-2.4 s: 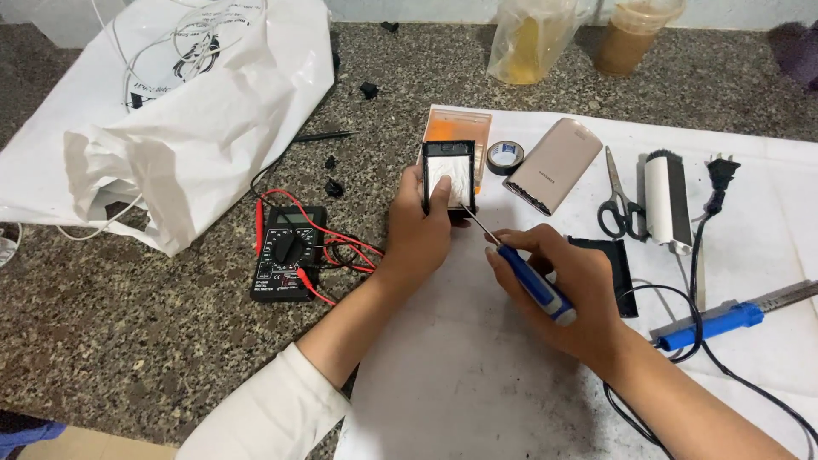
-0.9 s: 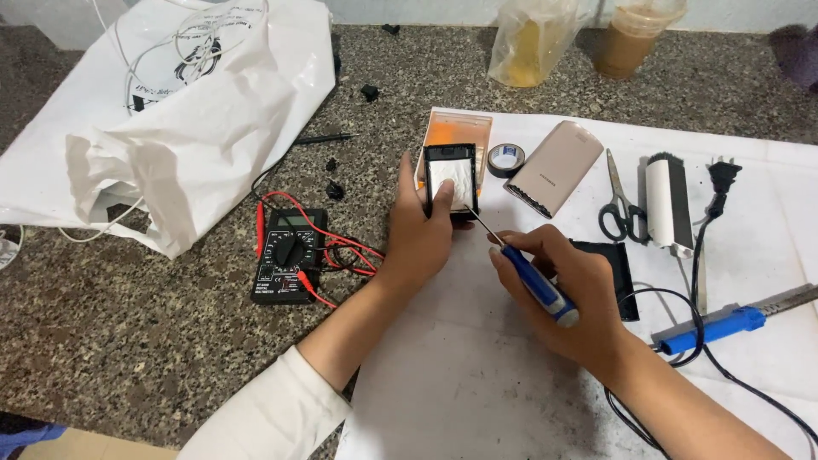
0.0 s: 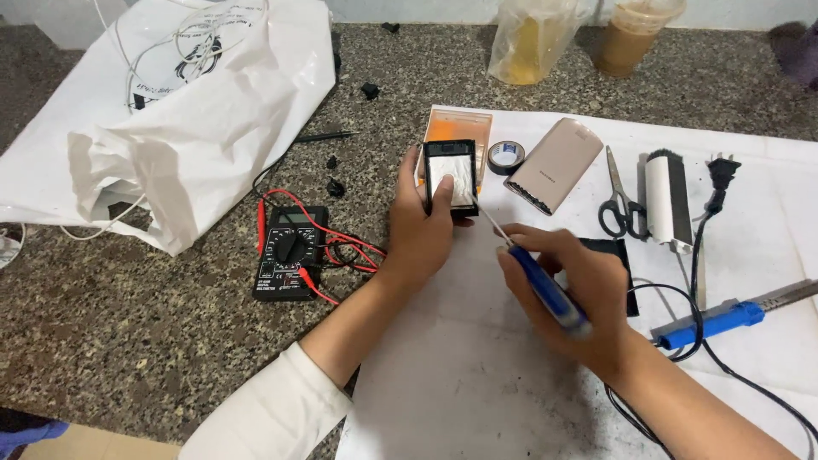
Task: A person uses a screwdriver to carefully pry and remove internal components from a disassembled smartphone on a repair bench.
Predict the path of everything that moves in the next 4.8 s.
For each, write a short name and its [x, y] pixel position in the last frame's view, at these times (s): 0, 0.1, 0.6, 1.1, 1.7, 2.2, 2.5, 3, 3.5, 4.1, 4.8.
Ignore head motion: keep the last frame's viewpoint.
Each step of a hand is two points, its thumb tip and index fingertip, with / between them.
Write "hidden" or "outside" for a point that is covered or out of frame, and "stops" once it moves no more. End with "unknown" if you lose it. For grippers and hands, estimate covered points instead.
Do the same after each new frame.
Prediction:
opened black phone body with silver battery: [450, 175] [449, 176] [456, 180] [452, 183] [462, 182] [464, 187] [461, 195] [469, 194] [472, 195] [472, 193] [478, 200]
blue and gray screwdriver: [537, 277] [523, 274] [527, 270] [533, 275] [539, 274] [543, 279] [543, 280] [571, 256] [532, 264] [540, 261] [532, 257]
left hand: [444, 177]/[415, 149] [441, 176]/[418, 153] [440, 168]/[454, 176] [443, 176]/[450, 176] [469, 184]/[464, 183] [466, 181]/[461, 188] [449, 179]/[451, 199] [484, 206]/[464, 179] [489, 210]/[475, 184] [481, 199]/[468, 178] [489, 208]/[475, 191]
right hand: [501, 259]/[506, 240] [495, 259]/[500, 242] [503, 257]/[507, 240] [502, 259]/[506, 239] [509, 253]/[516, 238] [514, 255]/[518, 237] [513, 256]/[517, 238] [549, 232]/[550, 221] [509, 252]/[513, 230] [518, 250]/[509, 230] [513, 260]/[522, 233]

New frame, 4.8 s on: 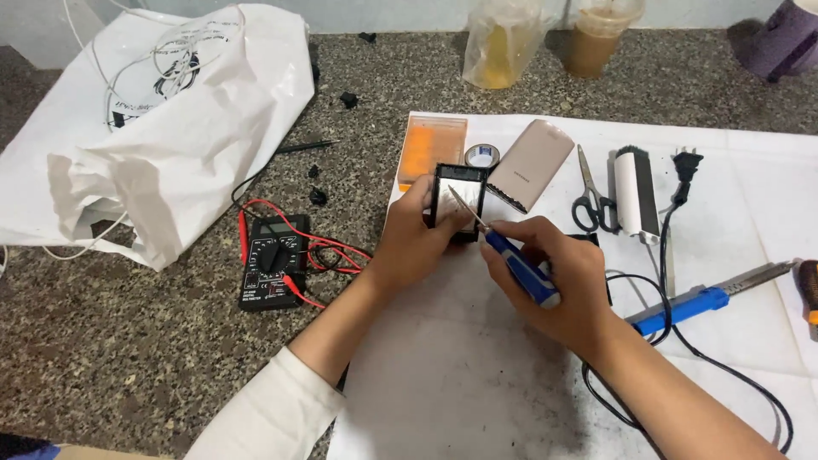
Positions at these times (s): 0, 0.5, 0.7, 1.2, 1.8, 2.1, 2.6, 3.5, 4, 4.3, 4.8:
blue and gray screwdriver: [509, 253] [510, 248] [513, 250] [516, 253] [521, 250] [526, 250] [525, 250] [517, 256] [510, 255] [502, 254] [497, 252]
right hand: [490, 257]/[497, 231] [493, 250]/[499, 231] [494, 252]/[501, 230] [494, 246]/[504, 229] [499, 246]/[509, 233] [503, 240]/[511, 231] [506, 239]/[511, 227] [499, 249]/[504, 231] [490, 254]/[493, 227] [486, 254]/[486, 226] [482, 257]/[479, 226]

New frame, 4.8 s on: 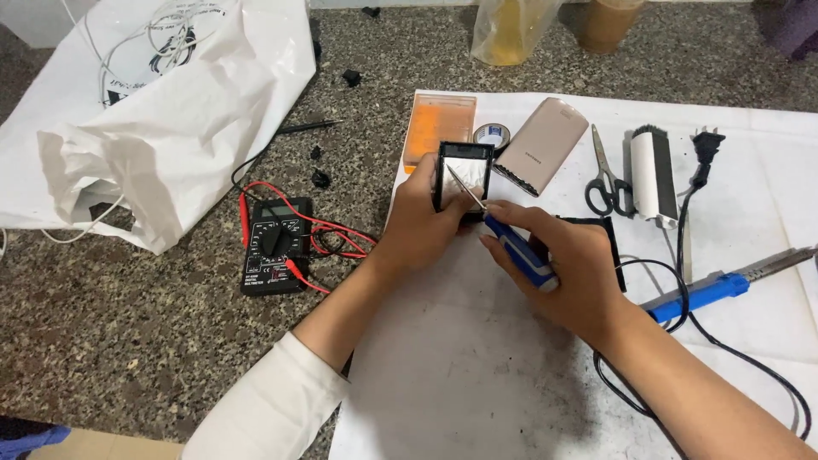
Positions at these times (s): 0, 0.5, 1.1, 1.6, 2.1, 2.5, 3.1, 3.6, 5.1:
opened black phone body with silver battery: [463, 179] [461, 177] [457, 171] [454, 168] [450, 167] stops
left hand: [476, 194]/[458, 172] [479, 184]/[464, 161] [490, 196]/[463, 156] [490, 203]/[456, 147] [475, 194]/[442, 135] [478, 194]/[445, 133] [476, 193]/[443, 133] [476, 192]/[436, 133] [472, 189]/[435, 126]

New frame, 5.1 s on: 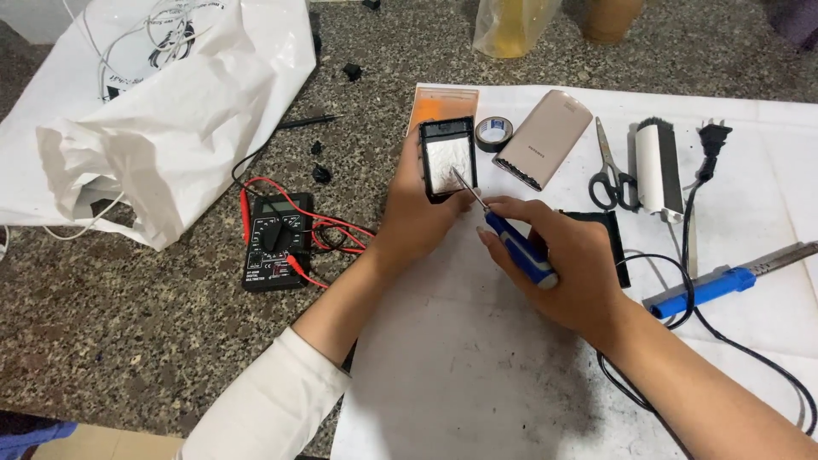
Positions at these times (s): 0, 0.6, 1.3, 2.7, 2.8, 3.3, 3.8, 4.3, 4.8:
left hand: [475, 182]/[437, 118] [491, 190]/[448, 119] [494, 187]/[448, 116] [488, 189]/[440, 118] [485, 187]/[437, 118] [483, 184]/[435, 117] [485, 186]/[439, 119] [476, 188]/[433, 119] [471, 187]/[429, 115]

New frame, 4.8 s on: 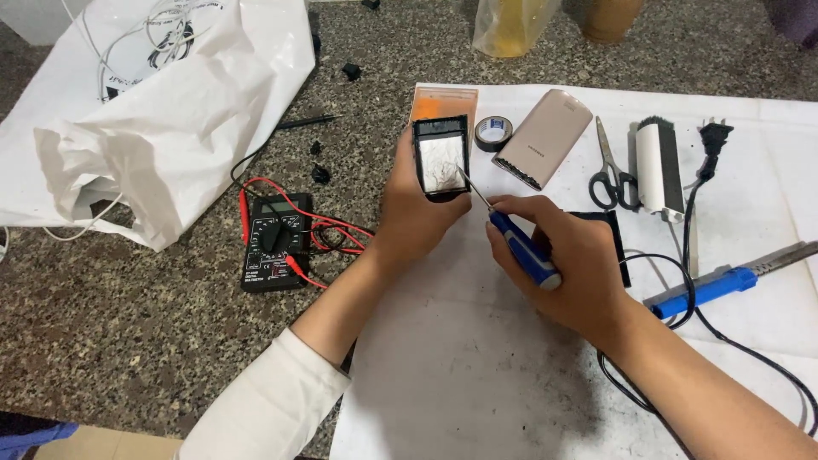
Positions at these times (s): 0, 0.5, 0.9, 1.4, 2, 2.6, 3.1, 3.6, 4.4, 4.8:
left hand: [470, 188]/[428, 116] [469, 186]/[427, 114] [455, 179]/[425, 120] [448, 177]/[421, 121] [459, 180]/[423, 118] [464, 181]/[423, 117] [462, 181]/[421, 119] [469, 179]/[425, 116] [481, 186]/[427, 111] [477, 187]/[420, 115]
right hand: [493, 234]/[497, 204] [492, 234]/[494, 205] [491, 234]/[495, 209] [494, 233]/[499, 208] [495, 234]/[498, 209] [491, 236]/[495, 209] [490, 238]/[493, 210] [489, 239]/[490, 212] [487, 245]/[486, 218] [486, 249]/[481, 220]

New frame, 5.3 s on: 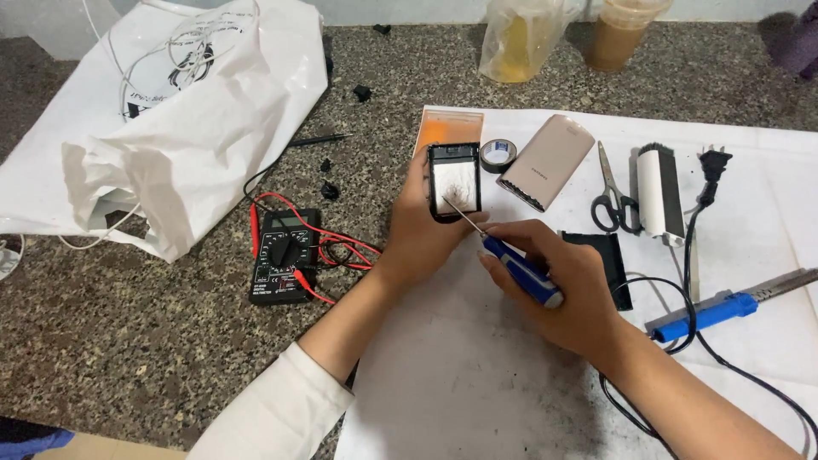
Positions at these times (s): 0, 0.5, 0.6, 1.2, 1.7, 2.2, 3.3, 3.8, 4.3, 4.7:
opened black phone body with silver battery: [455, 181] [452, 180] [454, 181] [450, 178] [447, 176] [447, 175] [441, 173] stops
left hand: [495, 213]/[442, 144] [489, 212]/[429, 135] [488, 213]/[429, 135] [486, 208]/[426, 135] [495, 206]/[428, 121] [491, 199]/[427, 113] [484, 198]/[422, 119] [474, 200]/[417, 127] [467, 200]/[411, 128] [463, 200]/[409, 132]

